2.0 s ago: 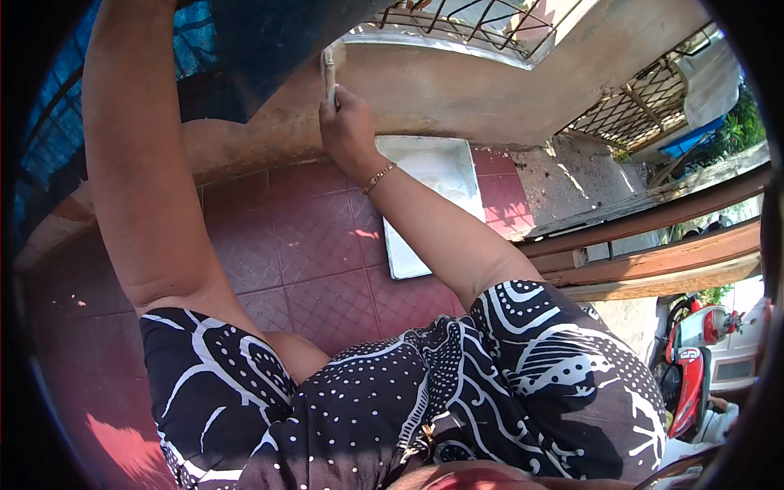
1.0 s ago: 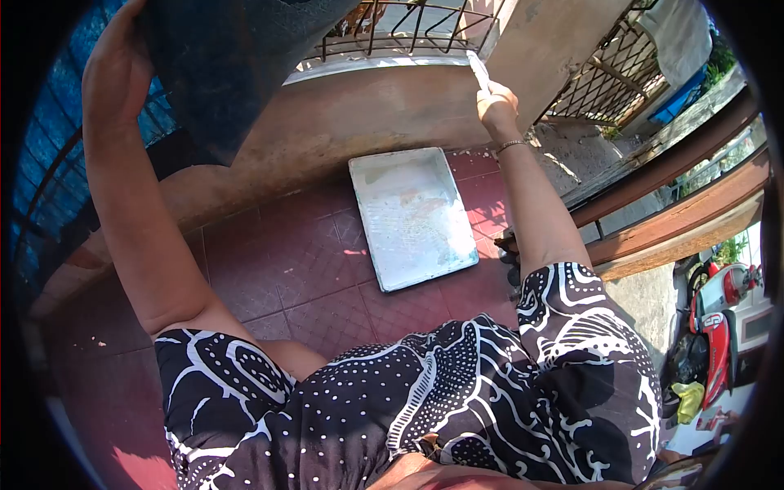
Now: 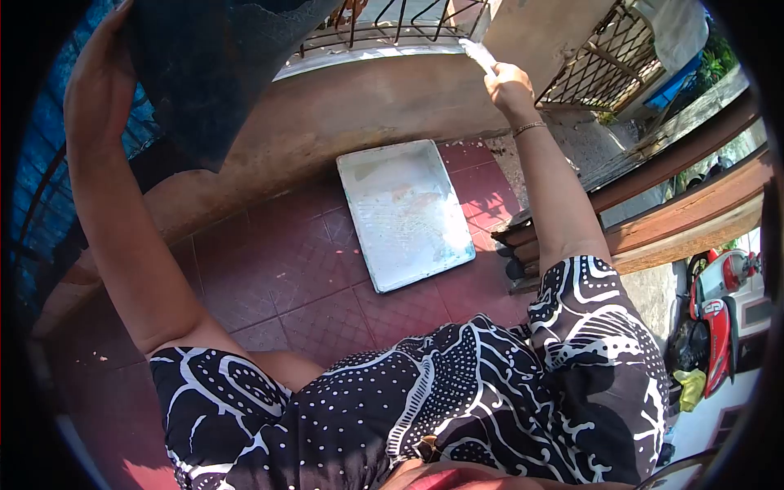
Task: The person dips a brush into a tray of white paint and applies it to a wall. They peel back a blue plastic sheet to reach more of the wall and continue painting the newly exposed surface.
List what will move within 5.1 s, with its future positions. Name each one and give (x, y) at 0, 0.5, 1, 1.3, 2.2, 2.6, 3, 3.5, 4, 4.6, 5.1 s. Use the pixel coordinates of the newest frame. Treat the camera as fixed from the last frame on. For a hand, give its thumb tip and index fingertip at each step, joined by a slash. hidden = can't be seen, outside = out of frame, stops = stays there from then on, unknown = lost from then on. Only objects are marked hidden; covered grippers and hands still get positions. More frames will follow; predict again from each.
paint brush: (480, 58) (335, 95) (490, 85) (335, 140) (310, 163) (405, 111) (247, 168) (463, 108) (269, 159) (476, 86) (342, 102)
dark blue plastic sheet: (211, 70) (233, 63) (209, 38) (210, 30) (202, 63) (213, 93) (217, 103) (217, 104) (219, 101) (217, 91) (213, 76)
left hand: (106, 18)/outside (148, 11)/outside (136, 47)/(143, 19) (144, 33)/(150, 22) (136, 34)/(148, 26) (134, 37)/(145, 25) (156, 55)/(153, 26) (142, 33)/(163, 17) (141, 34)/(162, 20) (137, 37)/(152, 24) (124, 50)/(139, 31)
right hand: (484, 74)/(490, 68) (363, 125)/(363, 108) (479, 92)/(478, 95) (354, 159)/(352, 144) (324, 184)/(321, 168) (383, 124)/(385, 127) (253, 172)/(250, 160) (452, 115)/(451, 115) (277, 172)/(272, 155) (470, 98)/(470, 91) (363, 130)/(359, 110)

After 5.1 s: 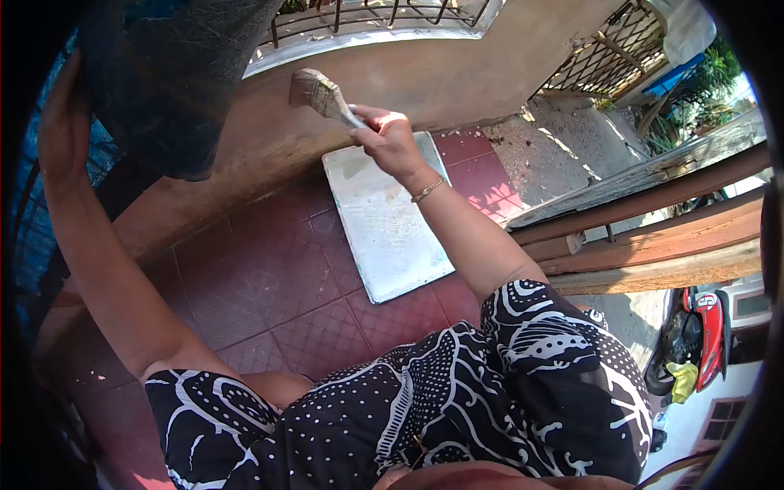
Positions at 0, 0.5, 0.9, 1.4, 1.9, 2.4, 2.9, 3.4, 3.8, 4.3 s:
paint brush: (327, 98) (473, 75) (402, 156) (470, 183) (466, 204) (477, 207) (449, 193) (413, 197) (406, 188) (412, 188)
dark blue plastic sheet: (172, 81) (162, 57) (161, 43) (160, 37) (159, 39) (156, 48) (153, 56) (157, 95) (163, 106) (161, 96)
right hand: (352, 132)/(347, 107) (464, 94)/(468, 87) (417, 187)/(421, 181) (469, 210)/(469, 204) (470, 232)/(472, 231) (490, 234)/(493, 230) (472, 215)/(471, 202) (415, 191)/(417, 186) (409, 181)/(418, 171) (421, 177)/(423, 175)

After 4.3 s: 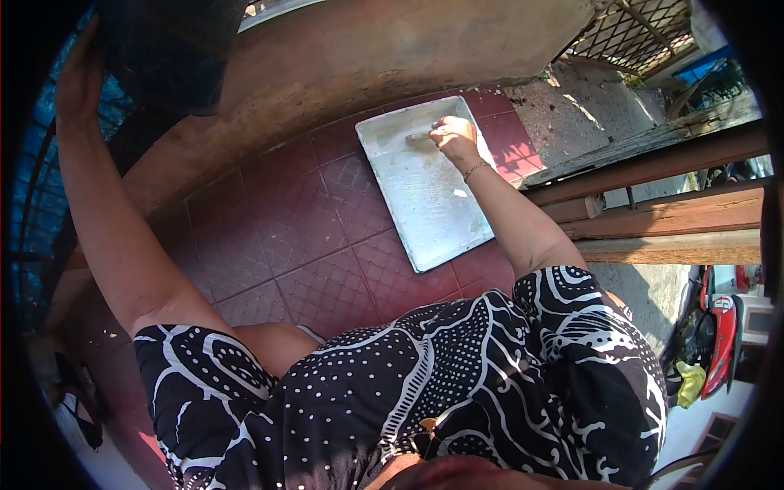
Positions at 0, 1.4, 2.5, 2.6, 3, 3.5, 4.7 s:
paint brush: (424, 137) (425, 156) (430, 133) (422, 135) (454, 143) (446, 153) (299, 87)
dark blue plastic sheet: (168, 51) (170, 75) (173, 52) (173, 56) (172, 66) (173, 54) (174, 70)
right hand: (433, 127)/(435, 125) (454, 155)/(452, 157) (452, 133)/(453, 132) (438, 135)/(439, 133) (479, 148)/(476, 151) (462, 161)/(463, 168) (299, 117)/(305, 110)

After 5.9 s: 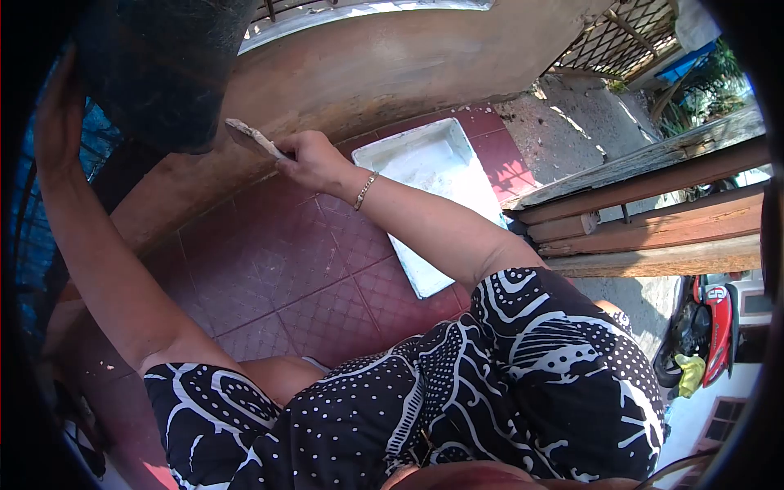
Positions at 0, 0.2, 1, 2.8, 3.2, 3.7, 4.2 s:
paint brush: (255, 138) (354, 61) (236, 156) (431, 78) (362, 96) (495, 69) (511, 59)
dark blue plastic sheet: (162, 70) (160, 67) (164, 67) (154, 36) (152, 21) outside outside
right hand: (281, 160)/(275, 145) (379, 79)/(372, 66) (260, 166)/(254, 152) (422, 94)/(424, 93) (383, 112)/(376, 102) (486, 82)/(487, 83) (500, 71)/(499, 73)

